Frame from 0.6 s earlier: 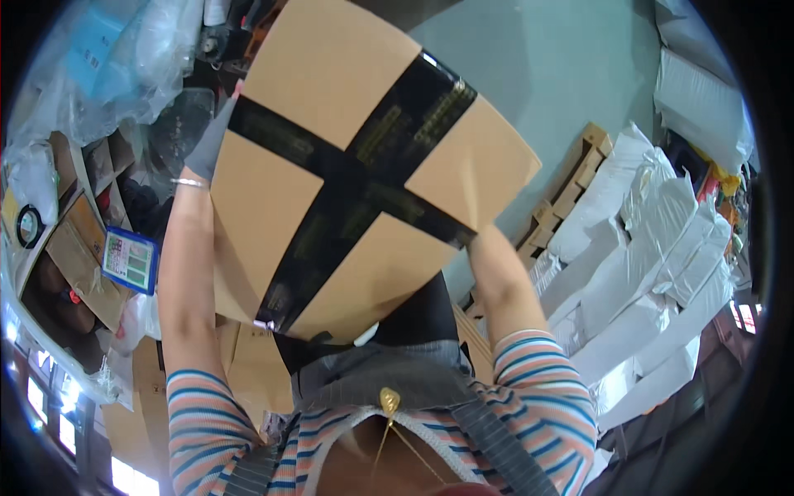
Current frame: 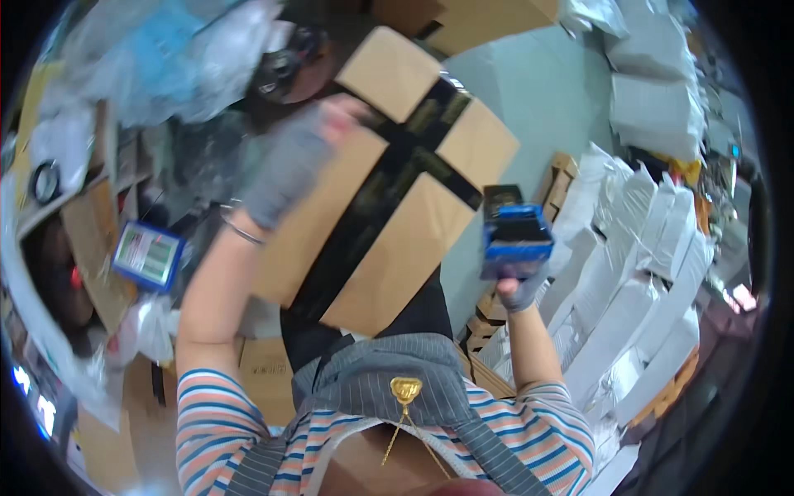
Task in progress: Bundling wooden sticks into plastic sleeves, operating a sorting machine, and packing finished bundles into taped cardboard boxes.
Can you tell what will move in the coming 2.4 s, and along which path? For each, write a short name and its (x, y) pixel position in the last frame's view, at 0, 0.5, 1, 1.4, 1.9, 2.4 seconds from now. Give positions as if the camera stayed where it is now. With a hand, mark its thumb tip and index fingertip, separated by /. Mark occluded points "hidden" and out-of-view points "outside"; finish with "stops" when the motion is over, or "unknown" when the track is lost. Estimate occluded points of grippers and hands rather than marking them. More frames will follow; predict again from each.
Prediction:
cardboard box with black tape: (387, 184) (387, 184) (387, 184) (387, 184) (387, 184) (377, 216)
blue tape dispenser: (515, 236) (268, 372) (287, 332) (311, 293) (325, 288) (468, 336)
left hand: (334, 121)/(350, 108) (196, 363)/(240, 327) (200, 169)/(208, 177) (297, 182)/(296, 185) (273, 237)/(276, 223) (266, 221)/(249, 218)
right hand: (506, 287)/(517, 228) (290, 403)/(302, 350) (285, 368)/(315, 351) (300, 318)/(328, 310) (326, 308)/(343, 302) (470, 350)/(471, 340)

